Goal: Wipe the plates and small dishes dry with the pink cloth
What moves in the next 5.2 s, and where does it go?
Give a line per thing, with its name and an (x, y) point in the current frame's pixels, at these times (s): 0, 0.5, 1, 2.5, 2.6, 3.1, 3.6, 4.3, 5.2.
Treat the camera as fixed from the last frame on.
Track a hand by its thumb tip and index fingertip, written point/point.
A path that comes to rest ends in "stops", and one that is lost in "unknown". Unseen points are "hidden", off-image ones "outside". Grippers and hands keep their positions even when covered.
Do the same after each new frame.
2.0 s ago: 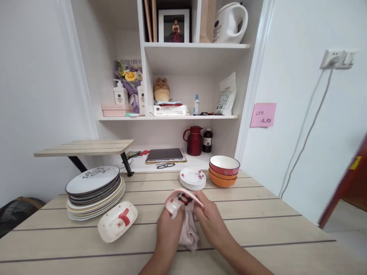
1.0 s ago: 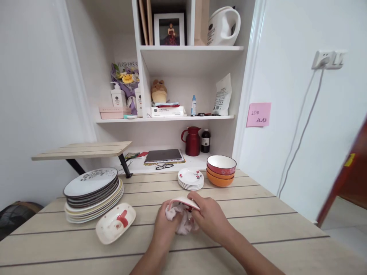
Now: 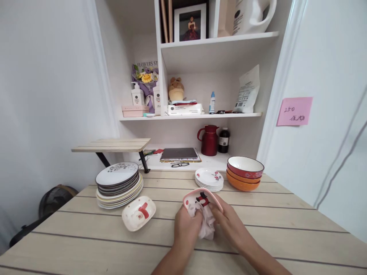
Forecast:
pink cat dish: (202, 201) (205, 211) (194, 195) (189, 192) (191, 192) (204, 200) (205, 203) (196, 198) (206, 209)
pink cloth: (206, 220) (205, 227) (197, 218) (193, 212) (195, 215) (206, 226) (205, 226) (199, 218) (204, 224)
left hand: (200, 209)/(199, 207) (198, 216)/(195, 204) (196, 200)/(195, 200) (188, 196)/(191, 200) (188, 197)/(190, 200) (197, 203)/(199, 211) (199, 205)/(197, 210) (193, 198)/(194, 200) (193, 210)/(193, 201)
right hand: (210, 203)/(201, 194) (221, 220)/(214, 216) (203, 206)/(199, 193) (203, 207)/(203, 190) (204, 206)/(200, 194) (211, 204)/(209, 194) (216, 210)/(207, 204) (210, 208)/(207, 186) (219, 217)/(208, 209)

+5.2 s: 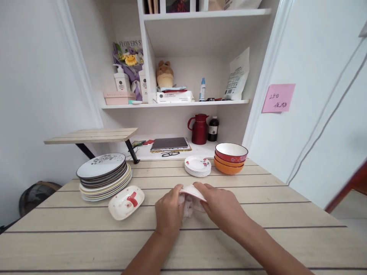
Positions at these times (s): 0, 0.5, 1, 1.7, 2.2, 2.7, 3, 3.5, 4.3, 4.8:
pink cat dish: (193, 193) (192, 188) (190, 183) (197, 188) (198, 190) (195, 202) (197, 203) (182, 187) (196, 194) (201, 202)
pink cloth: (190, 207) (193, 211) (195, 211) (187, 205) (178, 192) (180, 212) (187, 214) (185, 210) (198, 226) (198, 235)
left hand: (180, 195)/(181, 187) (188, 190)/(189, 194) (187, 190)/(187, 189) (185, 187)/(178, 182) (176, 185)/(169, 179) (174, 184)/(187, 186) (190, 191)/(193, 189) (179, 186)/(180, 185) (198, 196)/(196, 194) (203, 203)/(203, 198)
right hand: (204, 200)/(195, 194) (199, 188)/(196, 172) (197, 185)/(192, 173) (208, 187)/(198, 175) (203, 192)/(196, 182) (205, 191)/(197, 189) (207, 192)/(198, 187) (193, 193)/(191, 176) (210, 193)/(196, 182) (217, 198)/(199, 190)

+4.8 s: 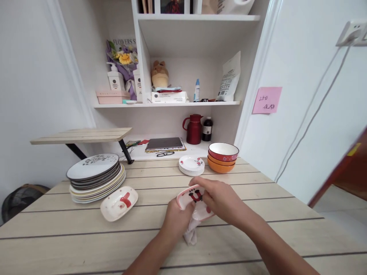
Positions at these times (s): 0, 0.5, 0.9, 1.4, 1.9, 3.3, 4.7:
pink cat dish: (194, 200) (182, 187) (186, 188) (188, 194) (190, 194) (191, 204) (192, 196)
pink cloth: (191, 232) (186, 219) (185, 223) (183, 223) (186, 225) (173, 205) (181, 215)
left hand: (196, 201)/(196, 197) (181, 188)/(182, 185) (187, 192)/(186, 189) (191, 198)/(189, 193) (193, 200)/(187, 188) (175, 194)/(180, 180) (188, 197)/(184, 189)
right hand: (209, 196)/(192, 189) (181, 192)/(179, 183) (190, 195)/(183, 187) (198, 197)/(193, 197) (202, 197)/(195, 195) (202, 203)/(195, 196) (204, 198)/(189, 186)

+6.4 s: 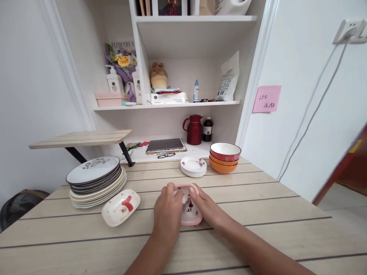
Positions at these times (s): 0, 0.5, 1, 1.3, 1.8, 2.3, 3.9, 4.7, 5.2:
pink cat dish: (190, 205) (191, 203) (190, 204) (194, 211) (193, 206) (192, 206) (194, 191) (188, 200) (193, 197)
pink cloth: (183, 197) (183, 195) (183, 196) (190, 205) (188, 205) (189, 206) hidden (173, 200) (187, 191)
left hand: (177, 201)/(182, 199) (181, 197)/(183, 186) (180, 202)/(182, 199) (188, 203)/(194, 207) (185, 205)/(189, 207) (181, 200)/(182, 203) unknown
right hand: (192, 186)/(183, 191) (193, 183)/(185, 189) (191, 185)/(184, 190) (191, 187)/(183, 194) (190, 186)/(183, 190) (190, 188)/(183, 189) (203, 183)/(196, 176) (197, 193)/(185, 185) (198, 200)/(188, 193)

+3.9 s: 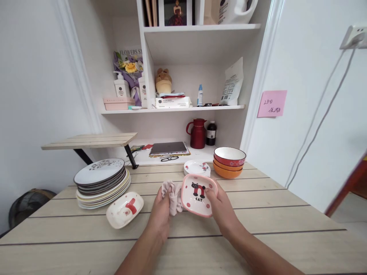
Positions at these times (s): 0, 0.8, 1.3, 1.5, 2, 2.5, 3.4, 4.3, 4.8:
pink cat dish: (198, 196) (193, 205) (197, 202) (194, 200) (194, 196) (196, 199) (197, 200) (195, 199) (193, 203)
pink cloth: hidden (177, 204) (191, 195) (187, 197) (180, 195) (185, 201) (187, 197) (180, 192) (176, 194)
right hand: (208, 189)/(200, 180) (202, 198)/(190, 189) (203, 206)/(192, 197) (201, 203)/(189, 196) (198, 192)/(195, 189) (205, 207)/(190, 193) (208, 204)/(192, 191) (200, 192)/(194, 189) (199, 195)/(191, 195)

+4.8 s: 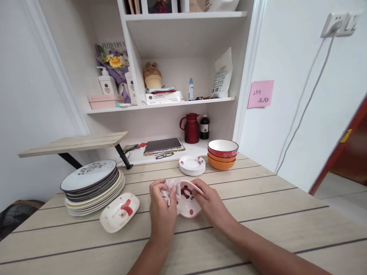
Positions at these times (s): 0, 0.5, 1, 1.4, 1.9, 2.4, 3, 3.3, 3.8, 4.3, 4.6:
pink cat dish: (188, 199) (189, 198) (188, 193) (192, 189) (193, 200) (193, 196) (194, 189) (196, 187) (195, 185) (188, 197) (186, 192)
pink cloth: (171, 191) (174, 197) (172, 194) (181, 191) (181, 192) (176, 189) (174, 187) (176, 195) (180, 212) (183, 230) (174, 198)
left hand: (172, 188)/(167, 187) (178, 191)/(179, 192) (181, 188)/(183, 188) (173, 196)/(174, 186) (181, 194)/(178, 192) (182, 187)/(179, 185) (170, 187)/(176, 179) (168, 185)/(173, 187) unknown
right hand: (194, 190)/(186, 190) (196, 190)/(187, 190) (195, 185)/(187, 179) (202, 192)/(190, 183) (196, 191)/(189, 193) (196, 182)/(191, 178) (201, 177)/(197, 172) (202, 178)/(198, 171) (205, 177)/(201, 169) (197, 188)/(189, 178) (203, 195)/(186, 180)

